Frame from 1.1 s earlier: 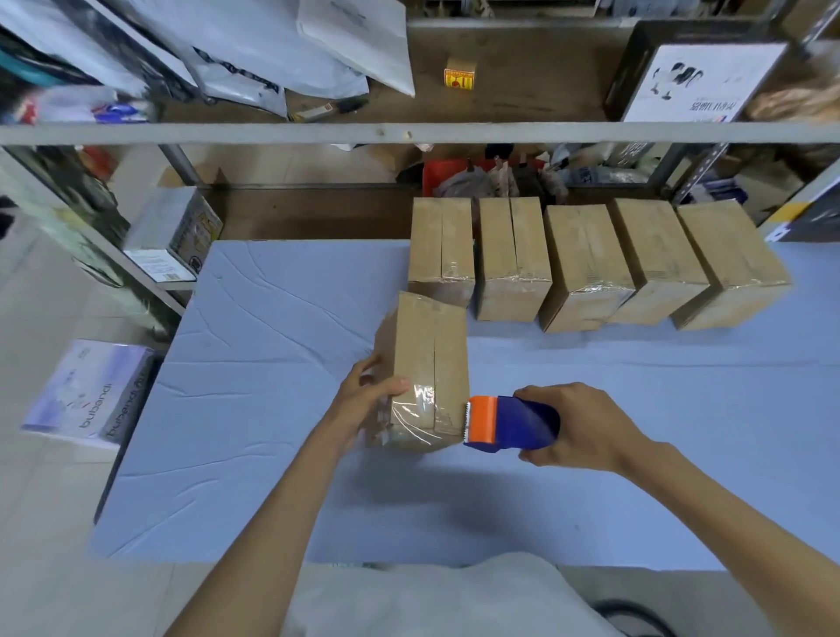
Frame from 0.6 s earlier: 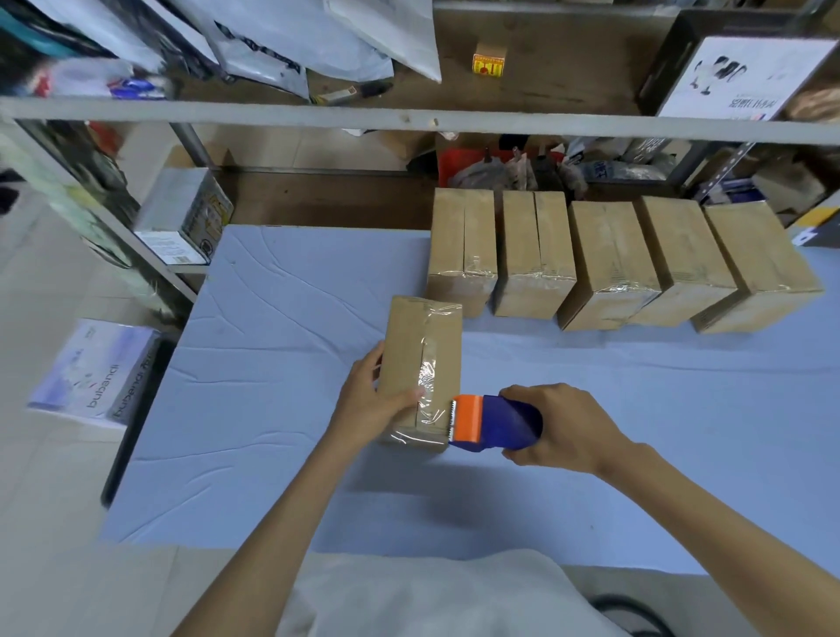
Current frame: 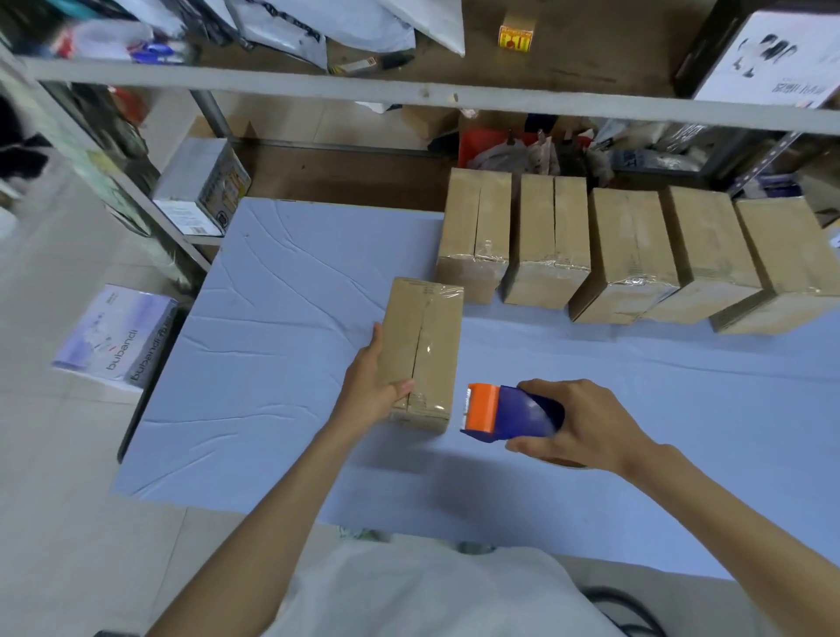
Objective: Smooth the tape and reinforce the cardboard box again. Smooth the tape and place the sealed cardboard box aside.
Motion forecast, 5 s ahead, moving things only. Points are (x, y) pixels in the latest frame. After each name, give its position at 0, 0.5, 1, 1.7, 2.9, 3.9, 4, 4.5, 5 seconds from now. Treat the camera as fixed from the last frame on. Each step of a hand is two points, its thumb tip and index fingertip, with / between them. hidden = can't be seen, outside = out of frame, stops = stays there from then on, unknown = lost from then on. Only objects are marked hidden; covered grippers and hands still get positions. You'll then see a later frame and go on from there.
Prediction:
taped brown cardboard box: (421, 352) (423, 353) (421, 353) (419, 355) (408, 345) (399, 374) (400, 371) (415, 360) (418, 360)
blue and orange tape dispenser: (513, 412) (509, 424) (502, 431) (544, 398) (512, 425) stops
left hand: (412, 380)/(374, 321) (413, 380)/(375, 321) (415, 380)/(375, 319) (413, 383)/(378, 323) (382, 359)/(359, 339) (391, 322)/(374, 301) (388, 315)/(367, 286) (389, 311)/(372, 297) (387, 301)/(380, 303)
right hand: (507, 445)/(510, 393) (488, 441)/(500, 400) (481, 439)/(497, 402) (522, 401)/(530, 355) (436, 409)/(452, 354) (438, 355)/(464, 320) (450, 334)/(484, 302) (457, 325)/(467, 320) (453, 325)/(465, 314)

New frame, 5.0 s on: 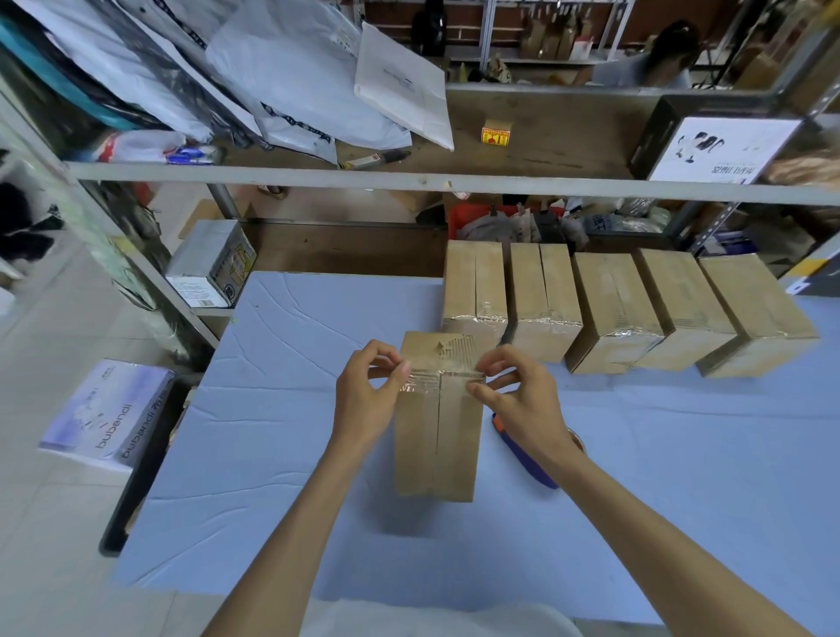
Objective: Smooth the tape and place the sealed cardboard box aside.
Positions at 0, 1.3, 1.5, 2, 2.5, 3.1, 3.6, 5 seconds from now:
taped brown cardboard box: (438, 416) (470, 445) (472, 443) (472, 442) (452, 448) (475, 447) (464, 437) (395, 281)
left hand: (405, 362)/(400, 363) (438, 381)/(411, 349) (446, 383)/(437, 361) (452, 379)/(437, 367) (417, 374)/(424, 358) (429, 389)/(446, 386) (448, 426)/(429, 404) (384, 295)/(369, 281)
right hand: (468, 381)/(479, 370) (495, 396)/(506, 381) (497, 387)/(522, 362) (492, 387)/(503, 368) (514, 424)/(493, 393) (510, 385)/(502, 389) (492, 425)/(484, 391) (400, 301)/(419, 272)

